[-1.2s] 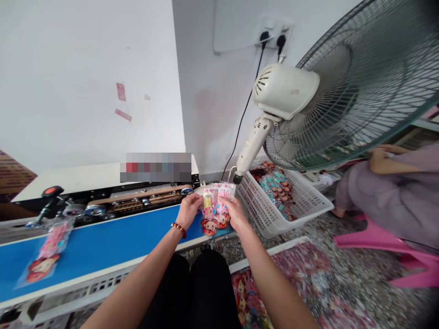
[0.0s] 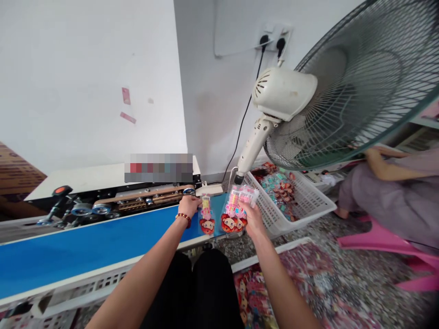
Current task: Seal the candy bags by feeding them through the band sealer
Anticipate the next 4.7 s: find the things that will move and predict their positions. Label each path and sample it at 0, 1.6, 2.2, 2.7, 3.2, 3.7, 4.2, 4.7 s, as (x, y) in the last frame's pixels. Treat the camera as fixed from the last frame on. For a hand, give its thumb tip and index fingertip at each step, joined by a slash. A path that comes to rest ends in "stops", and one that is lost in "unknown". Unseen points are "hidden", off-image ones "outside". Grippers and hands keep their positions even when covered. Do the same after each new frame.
stack of pink candy bags: (237, 209) (223, 210) (219, 212) (241, 211) (212, 210) (225, 208) (212, 209) hidden
pink candy bag: (206, 215) (35, 254) hidden hidden hidden hidden hidden hidden
pink candy bag: hidden (184, 218) (158, 224) hidden hidden hidden hidden hidden
pink candy bag: hidden hidden hidden (198, 211) (151, 223) (151, 223) (151, 223) hidden
pink candy bag: hidden hidden hidden hidden hidden (202, 212) (152, 222) (152, 222)
left hand: (201, 201)/(201, 204) (177, 204)/(175, 210) (156, 213)/(153, 216) (196, 201)/(193, 202) (195, 206)/(195, 207) (195, 202)/(193, 207) (181, 207)/(181, 210) (186, 201)/(186, 206)
right hand: (239, 201)/(240, 198) (218, 202)/(220, 200) (214, 204)/(216, 201) (235, 204)/(238, 202) (205, 204)/(207, 200) (218, 200)/(221, 199) (206, 203)/(209, 202) (215, 200)/(217, 202)

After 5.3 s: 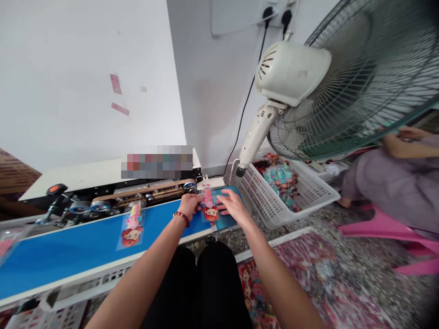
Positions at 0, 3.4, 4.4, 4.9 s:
stack of pink candy bags: hidden hidden (265, 233) (231, 199)
right hand: (215, 197)/(219, 195) (273, 270)/(278, 255) (269, 219)/(264, 202) (230, 210)/(231, 191)

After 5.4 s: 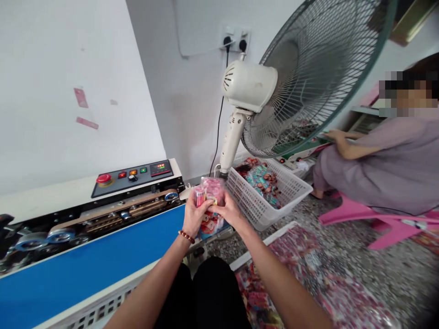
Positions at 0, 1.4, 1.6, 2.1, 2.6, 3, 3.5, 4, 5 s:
pink candy bag: hidden (191, 212) (185, 217) (139, 237) (139, 237) (139, 237) hidden hidden hidden
pink candy bag: hidden hidden hidden hidden (198, 213) (194, 214) (172, 220) (107, 251) (107, 251)
left hand: (212, 199)/(205, 190) (187, 208)/(184, 212) (180, 211)/(179, 213) (181, 215)/(180, 218) (194, 206)/(194, 210) (191, 203)/(189, 210) (163, 213)/(163, 218) (191, 205)/(194, 207) (187, 200)/(187, 207)

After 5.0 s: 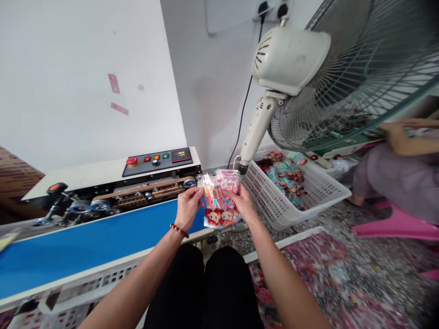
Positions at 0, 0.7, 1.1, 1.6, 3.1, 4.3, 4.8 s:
pink candy bag: (211, 201) (181, 207) (138, 221) (138, 221) hidden hidden hidden
pink candy bag: hidden hidden hidden (209, 207) (131, 225) hidden hidden
left hand: (204, 188)/(204, 194) (174, 198)/(174, 203) (210, 196)/(212, 198) (205, 199)/(209, 199) (210, 198)/(207, 199) (198, 189)/(199, 190) (200, 183)/(201, 185)

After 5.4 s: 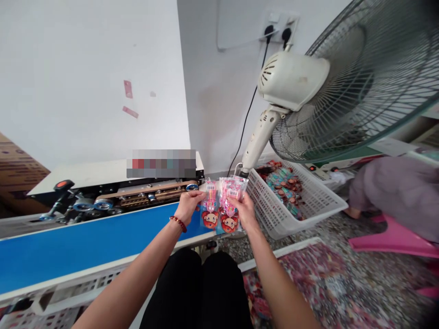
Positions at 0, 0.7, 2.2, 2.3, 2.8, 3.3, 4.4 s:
stack of pink candy bags: (231, 205) (231, 204) (240, 207) (237, 209) (238, 209) (238, 209) (232, 209)
pink candy bag: (211, 206) (194, 209) hidden hidden hidden hidden hidden
left hand: (210, 192)/(205, 197) (194, 197)/(188, 202) (205, 191)/(199, 192) (208, 195)/(202, 195) (211, 199)/(206, 200) (212, 200)/(209, 201) unknown
right hand: (229, 197)/(233, 192) (229, 197)/(233, 192) (240, 201)/(244, 195) (238, 200)/(242, 194) (238, 201)/(242, 197) (238, 201)/(242, 196) (231, 203)/(235, 198)

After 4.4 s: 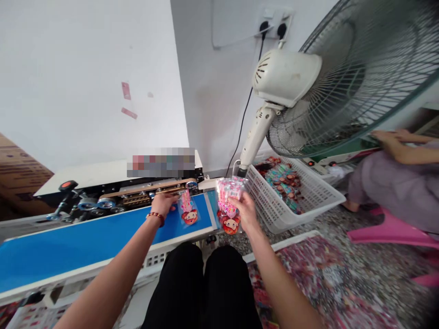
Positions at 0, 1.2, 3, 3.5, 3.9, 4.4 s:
stack of pink candy bags: (230, 205) (218, 203) (228, 201) (222, 202) (224, 202) (226, 201)
pink candy bag: hidden hidden (191, 207) (138, 223) (138, 223) hidden
right hand: (228, 199)/(232, 194) (219, 197)/(222, 190) (225, 196)/(228, 190) stops

